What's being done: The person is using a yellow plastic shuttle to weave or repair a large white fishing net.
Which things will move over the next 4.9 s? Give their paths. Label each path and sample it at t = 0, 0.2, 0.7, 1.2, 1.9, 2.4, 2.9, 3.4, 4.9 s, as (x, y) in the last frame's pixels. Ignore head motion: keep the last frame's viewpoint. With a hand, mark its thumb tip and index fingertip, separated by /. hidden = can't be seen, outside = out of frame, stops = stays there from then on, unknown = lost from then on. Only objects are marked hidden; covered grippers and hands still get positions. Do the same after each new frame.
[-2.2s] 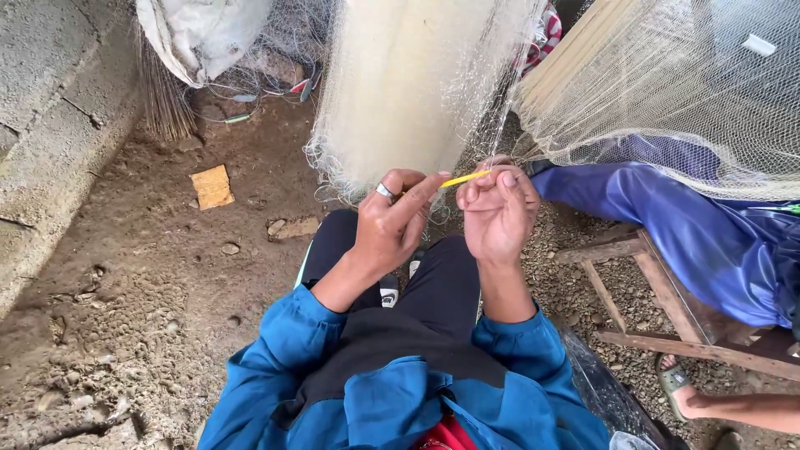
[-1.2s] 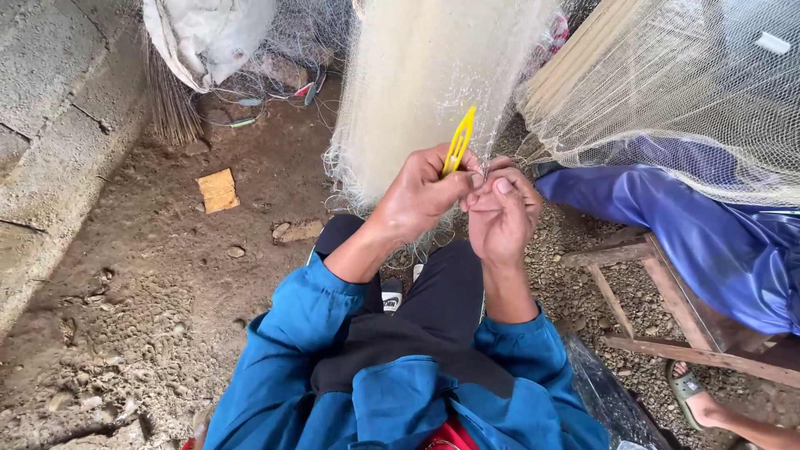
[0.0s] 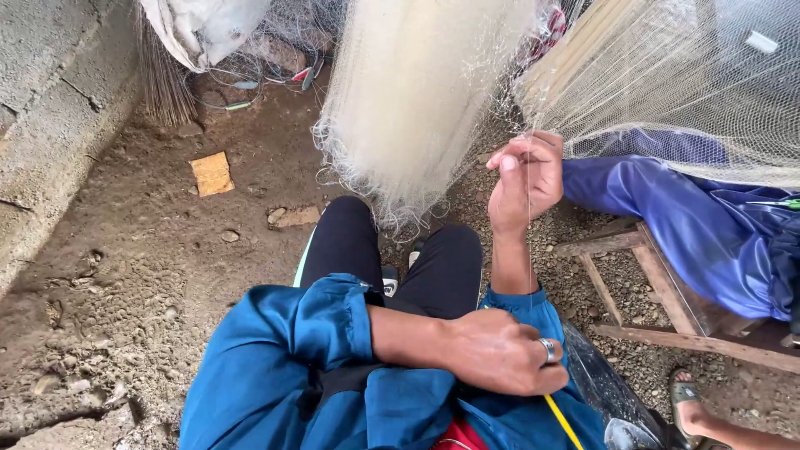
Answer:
yellow plastic netting shuttle: (554, 408) (565, 403) (489, 144) (478, 142) (474, 153) (535, 158) (478, 314) (428, 271) (502, 354)
white fine-mesh fishing net: (419, 98) (419, 106) (430, 74) (442, 61) (444, 57) (438, 52) (426, 82) (427, 91) (427, 89)
left hand: (546, 359)/(542, 368) (552, 363)/(558, 362) (443, 150)/(485, 136) (444, 148)/(467, 143) (443, 160)/(472, 149) (520, 161)/(510, 157) (467, 311)/(479, 311) (428, 278)/(440, 258) (497, 356)/(483, 339)
right hand: (509, 155)/(514, 149) (540, 169)/(524, 158) (543, 142)/(533, 147) (534, 140)/(519, 149) (523, 152)/(508, 163) (506, 154)/(494, 155) (501, 137)/(485, 138) (496, 143)/(479, 141) (521, 171)/(549, 144)

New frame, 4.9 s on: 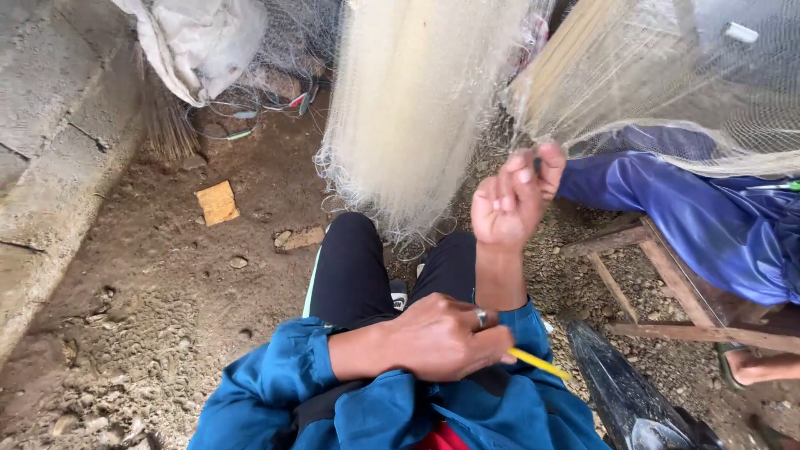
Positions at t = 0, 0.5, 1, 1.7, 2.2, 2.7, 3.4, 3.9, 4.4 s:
yellow plastic netting shuttle: (518, 355) (438, 350) (296, 290) (338, 279) (364, 227) (396, 154) (414, 93) (400, 103) (413, 137)
white fine-mesh fishing net: (422, 106) (438, 76) (429, 71) (416, 90) (425, 86) (434, 76) (440, 50) (435, 60) (432, 67)
left hand: (513, 358)/(498, 342) (437, 357)/(439, 348) (306, 303)/(327, 311) (344, 278)/(343, 298) (365, 235)/(363, 238) (428, 173)/(423, 158) (451, 107)/(450, 111) (437, 118)/(437, 120) (391, 137)/(405, 130)
right hand: (519, 175)/(544, 148) (403, 163)/(412, 149) (429, 132)/(396, 123) (485, 134)/(484, 114) (501, 128)/(497, 118) (480, 126)/(480, 116) (463, 122)/(460, 116) (463, 137)/(455, 108) (467, 147)/(461, 108)

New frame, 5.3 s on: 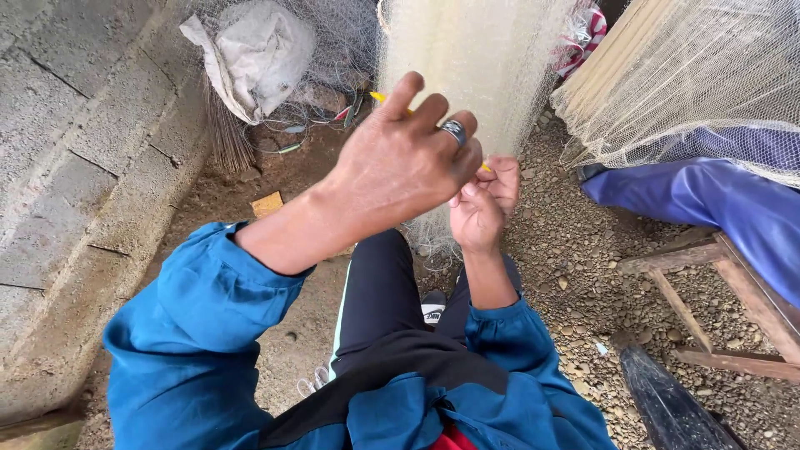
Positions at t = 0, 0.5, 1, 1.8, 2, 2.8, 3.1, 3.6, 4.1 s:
yellow plastic netting shuttle: (429, 130) (440, 130) (452, 134) (470, 127) (472, 126) (578, 320) (604, 340) (460, 223) (452, 242)
white fine-mesh fishing net: (472, 81) (466, 76) (462, 74) (463, 70) (459, 72) (444, 108) (443, 111) (457, 93) (458, 89)
left hand: (453, 135)/(446, 155) (469, 137)/(459, 152) (485, 147)/(478, 154) (506, 149)/(499, 148) (499, 146)/(496, 149) (610, 317)/(604, 325) (611, 340)/(619, 328) (466, 195)/(469, 185) (456, 211)/(459, 204)
right hand: (467, 187)/(487, 168) (449, 189)/(459, 174) (461, 182)/(468, 188) (474, 165)/(464, 175) (479, 165)/(472, 189) (465, 185)/(481, 173) (474, 177)/(486, 162) (467, 166)/(474, 169) (476, 183)/(460, 181)

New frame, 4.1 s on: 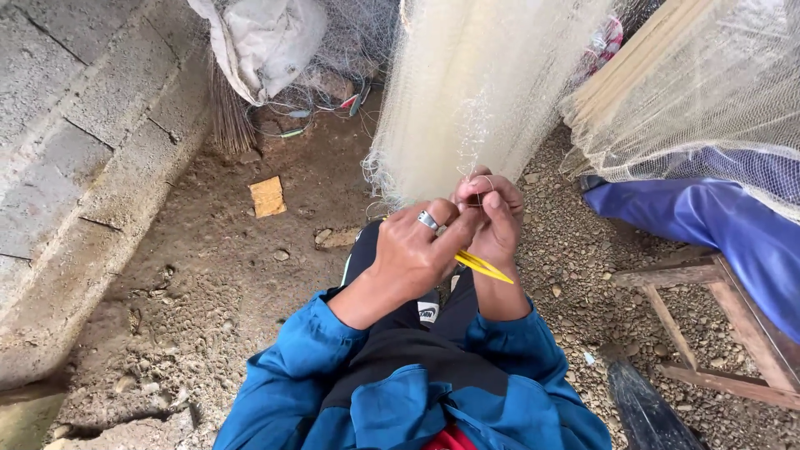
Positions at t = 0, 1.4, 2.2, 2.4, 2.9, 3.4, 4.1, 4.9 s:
yellow plastic netting shuttle: (465, 259) (460, 260) (437, 309) (489, 335) (537, 344) (549, 369) (554, 364) (503, 179)
white fine-mesh fishing net: (481, 98) (472, 94) (462, 111) (462, 123) (477, 127) (490, 122) (504, 124) (483, 102)
left hand: (471, 227)/(475, 220) (467, 236)/(459, 244) (437, 282)/(449, 267) (486, 296)/(497, 282) (535, 308)/(525, 311) (559, 331)/(541, 342) (569, 341)/(559, 342) (528, 182)/(524, 181)
right hand: (491, 196)/(474, 193) (472, 207)/(468, 200) (478, 195)/(474, 195) (500, 196)/(494, 194) (547, 209)/(543, 206) (571, 218)/(569, 217) (587, 210)/(581, 206) (559, 184)/(555, 178)

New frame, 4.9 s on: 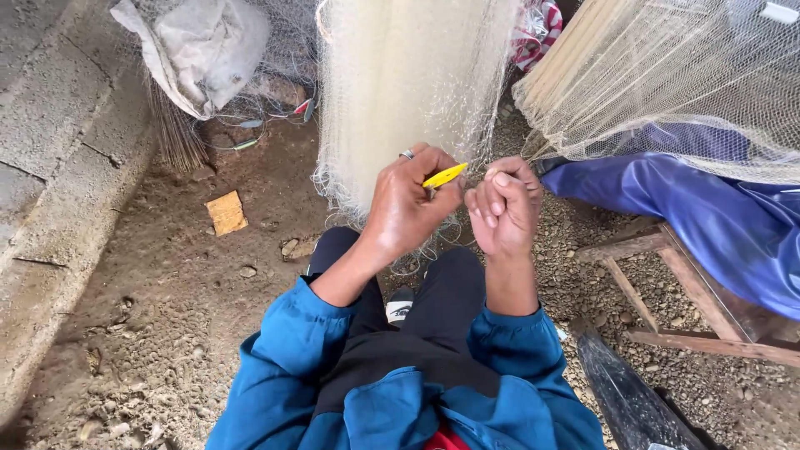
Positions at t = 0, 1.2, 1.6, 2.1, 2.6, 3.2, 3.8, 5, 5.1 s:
yellow plastic netting shuttle: (438, 180) (429, 216) (489, 207) (504, 199) (483, 204) (425, 200) (421, 171) (434, 290) (445, 284)
white fine-mesh fishing net: (412, 103) (427, 111) (435, 112) (434, 106) (421, 108) (414, 108) (427, 108) (402, 126) (403, 125)
left hand: (462, 180)/(458, 180) (436, 214)/(453, 204) (480, 215)/(505, 207) (503, 211)/(497, 198) (451, 197)/(511, 182) (498, 249)/(501, 244) (473, 210)/(477, 222) (428, 299)/(436, 271) (424, 292)/(440, 270)
right hand: (496, 177)/(492, 173) (488, 202)/(484, 201) (503, 203)/(500, 203) (484, 208)/(481, 216) (470, 196)/(474, 195) (480, 182)/(480, 180) (477, 189)/(477, 188) (450, 192)/(450, 191) (451, 198)/(450, 197)

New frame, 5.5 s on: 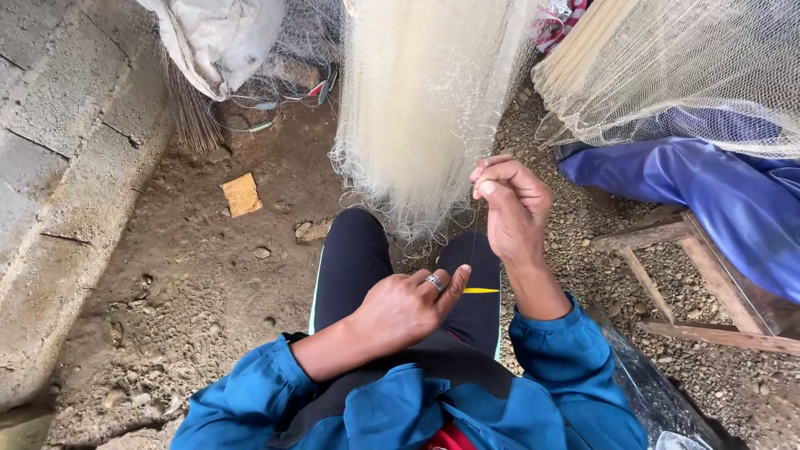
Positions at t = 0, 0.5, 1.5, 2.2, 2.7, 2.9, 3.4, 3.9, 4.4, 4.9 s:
yellow plastic netting shuttle: (462, 290) (398, 205) (391, 125) (416, 150) (444, 263) (441, 266) (448, 354) (452, 332) (416, 189) (418, 195)
white fine-mesh fishing net: (428, 106) (431, 99) (442, 94) (438, 93) (430, 108) (424, 106) (411, 118) (398, 125) (405, 112) (408, 110)
left hand: (439, 289)/(463, 267) (435, 222)/(462, 184) (449, 149)/(426, 140) (461, 171)/(465, 182) (465, 309)/(466, 310) (459, 298)/(460, 306) (433, 351)/(454, 342) (442, 329)/(457, 330) (390, 203)/(412, 190) (401, 204)/(422, 190)
right hand: (482, 181)/(480, 184) (494, 170)/(486, 176) (478, 179)/(462, 184) (471, 187)/(456, 193) (458, 196)/(440, 197) (460, 188)/(443, 188) (464, 174)/(452, 167) (441, 181)/(444, 168) (476, 171)/(470, 167) (480, 181)/(472, 181)

